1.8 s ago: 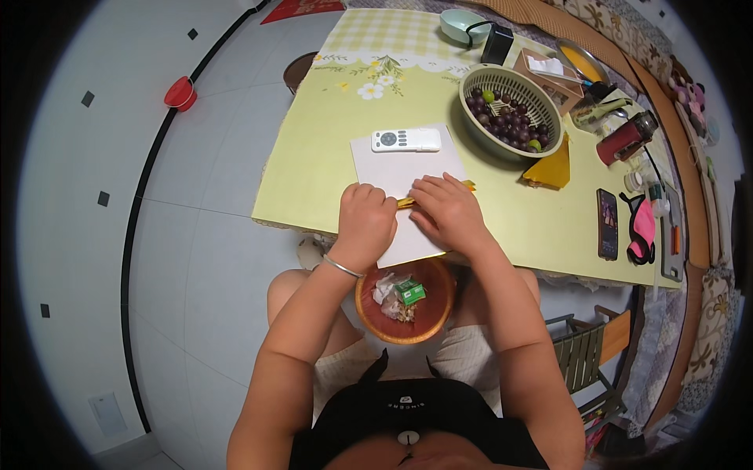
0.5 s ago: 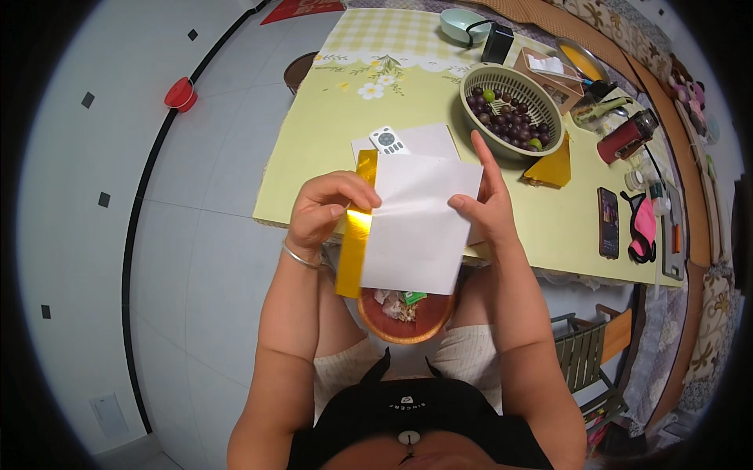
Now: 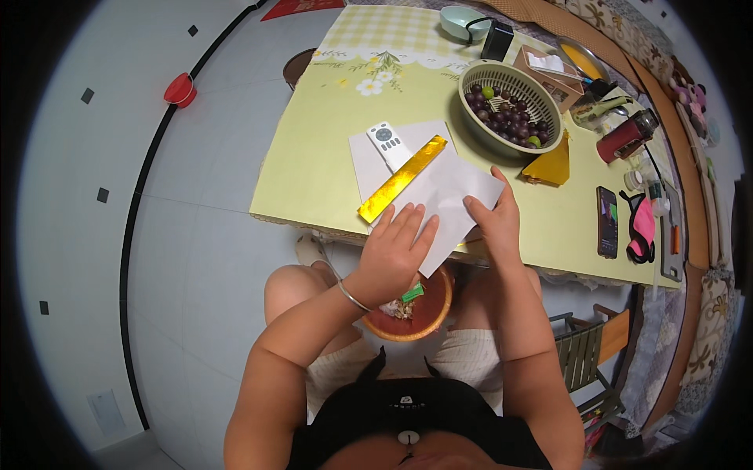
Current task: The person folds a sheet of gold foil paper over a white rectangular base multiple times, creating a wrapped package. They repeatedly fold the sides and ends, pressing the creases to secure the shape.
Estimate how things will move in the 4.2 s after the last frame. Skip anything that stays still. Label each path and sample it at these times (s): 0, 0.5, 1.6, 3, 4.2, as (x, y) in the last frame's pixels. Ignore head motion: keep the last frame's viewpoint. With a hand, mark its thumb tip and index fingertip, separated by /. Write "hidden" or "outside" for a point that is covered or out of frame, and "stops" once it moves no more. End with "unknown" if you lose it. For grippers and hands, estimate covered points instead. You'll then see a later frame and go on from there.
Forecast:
gold foil sheet with white back: (431, 204) (418, 228) (411, 215) (430, 228) (413, 210)
left hand: (417, 254)/(433, 220) (376, 248)/(393, 237) (379, 231)/(375, 227) (433, 275)/(427, 225) (425, 269)/(421, 212)
right hand: (467, 197)/(489, 167) (457, 281)/(443, 226) (448, 215)/(454, 212) (464, 221)/(470, 218) (460, 198)/(468, 201)

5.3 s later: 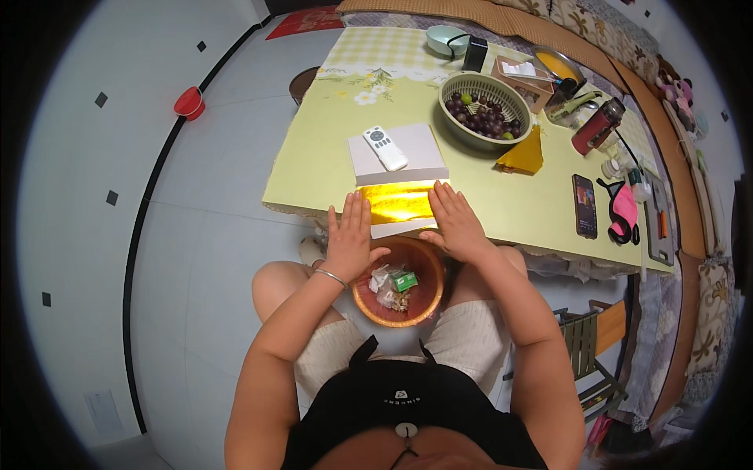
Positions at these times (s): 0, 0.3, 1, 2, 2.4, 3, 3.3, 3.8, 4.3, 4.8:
left hand: (389, 250)/(367, 201) (424, 264)/(414, 214) (388, 227)/(385, 209) (412, 215)/(405, 220) (415, 213)/(406, 219) (371, 223)/(376, 218) (383, 226)/(383, 221) (394, 201)/(393, 182) (400, 203)/(398, 176) (401, 202)/(396, 176)
right hand: (419, 235)/(433, 190) (421, 233)/(434, 188) (444, 232)/(447, 207) (425, 236)/(423, 206) (416, 246)/(419, 206) (421, 254)/(405, 222) (430, 214)/(427, 206) (411, 210)/(420, 209) (414, 210)/(413, 200) (413, 212)/(409, 198)

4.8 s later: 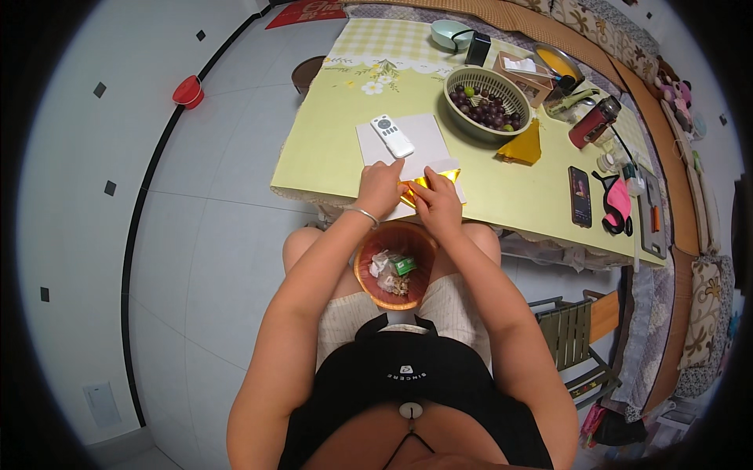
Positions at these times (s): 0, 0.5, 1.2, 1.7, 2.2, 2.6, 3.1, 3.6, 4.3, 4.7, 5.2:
gold foil sheet with white back: (412, 188) (411, 189) (418, 190) (424, 195) (418, 186) (417, 186) (413, 184) (414, 188) (410, 199) (407, 204) (403, 142)
left hand: (404, 188)/(401, 163) (412, 230)/(401, 196) (406, 186)/(398, 168) (410, 195)/(413, 182) (413, 203)/(410, 171) (408, 236)/(420, 192) (404, 245)/(424, 206) (409, 214)/(397, 178) (377, 211)/(380, 187) (363, 200)/(367, 192) (355, 155)/(356, 152)
right hand: (416, 197)/(413, 183) (416, 197)/(412, 183) (436, 177)/(424, 148) (435, 190)/(425, 176) (429, 184)/(422, 165) (428, 196)/(423, 165) (425, 201)/(423, 164) (428, 211)/(433, 169) (433, 212)/(440, 183) (446, 205)/(447, 198) (442, 153)/(449, 150)

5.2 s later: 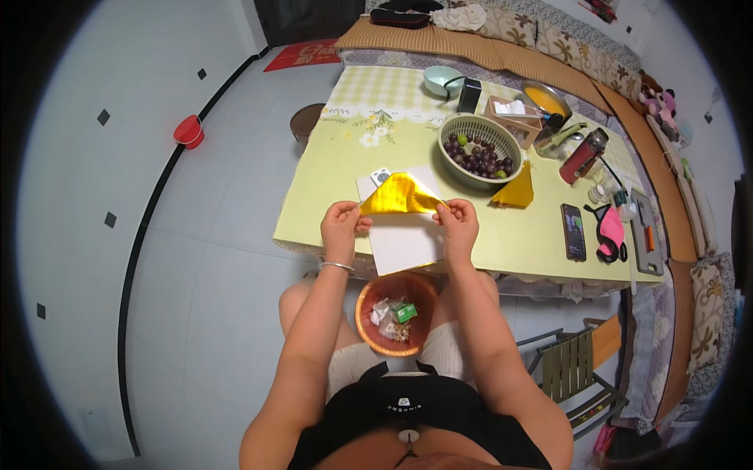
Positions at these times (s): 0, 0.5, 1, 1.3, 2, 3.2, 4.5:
gold foil sheet with white back: (401, 196) (391, 184) (397, 198) (399, 204) (535, 184) (519, 183) (533, 190)
left hand: (356, 209)/(357, 206) (351, 199)/(351, 192) (356, 210)/(357, 206) (355, 209)/(356, 206) (366, 214)/(367, 196) (406, 278)/(406, 258) (409, 269)/(402, 255)
right hand: (440, 206)/(446, 202) (437, 201)/(437, 196) (436, 214)/(434, 215) (435, 222)/(435, 214) (519, 206)/(519, 207) (490, 199)/(505, 190) (538, 205)/(556, 212)

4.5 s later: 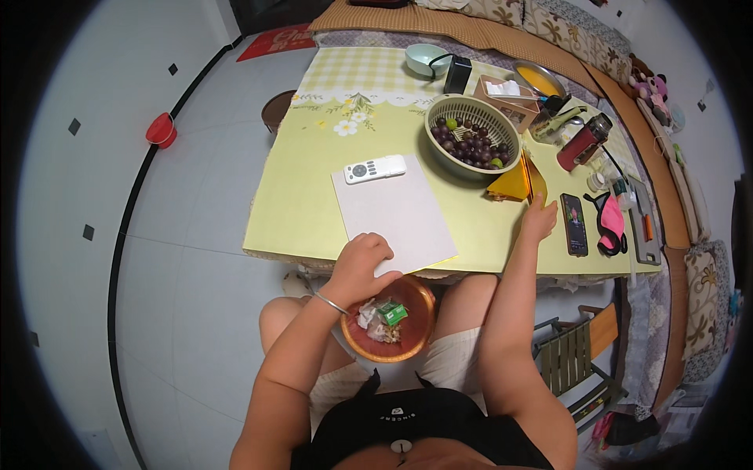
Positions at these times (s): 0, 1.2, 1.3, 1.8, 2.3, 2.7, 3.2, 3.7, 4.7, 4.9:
gold foil sheet with white back: (533, 180) (524, 183) (526, 182) (518, 181) stops
left hand: (397, 274)/(388, 259) (390, 251)/(383, 250) (391, 250)/(384, 249) (392, 249)/(385, 248) (396, 258)/(386, 249) (396, 279)/(392, 260) (391, 279)/(389, 268) (381, 261)/(377, 260) (352, 224)/(349, 203) (377, 244)/(374, 221)
right hand: (535, 193)/(554, 201) (540, 179)/(538, 177) (541, 177)/(538, 176) (529, 178)/(535, 181) (535, 175)/(539, 172) (455, 229)/(452, 223) (436, 267)/(426, 244) (431, 266)/(426, 247) (422, 196)/(433, 198) (421, 197)/(431, 198)

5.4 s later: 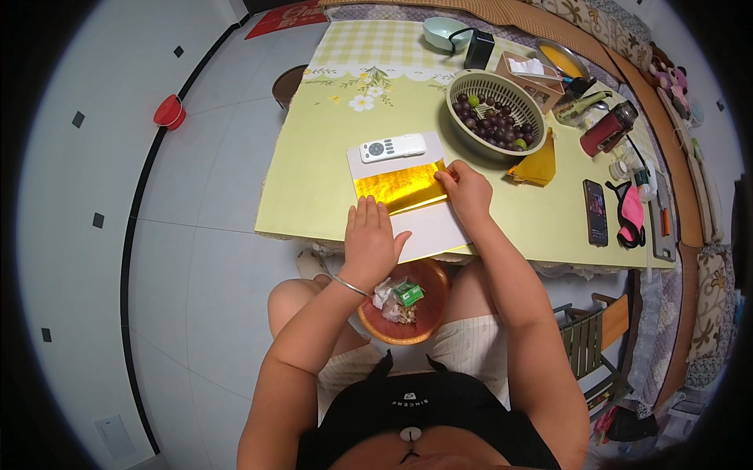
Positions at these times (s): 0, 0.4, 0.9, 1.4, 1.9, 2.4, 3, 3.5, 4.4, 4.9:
left hand: (406, 233)/(380, 204) (407, 233)/(386, 203) (419, 243)/(402, 204) (412, 253)/(385, 208) (394, 224)/(374, 214) (372, 193)/(358, 171) (363, 186)/(361, 187) (367, 205)/(356, 215) (390, 216)/(396, 198) (401, 246)/(376, 204)
right hand: (438, 175)/(449, 177) (439, 174)/(452, 173) (440, 186)/(435, 164) (406, 232)/(413, 186) (438, 186)/(443, 163) (440, 171)/(440, 162) (446, 167)/(445, 172) (450, 182)/(455, 191) (410, 235)/(405, 199) (434, 224)/(438, 185)

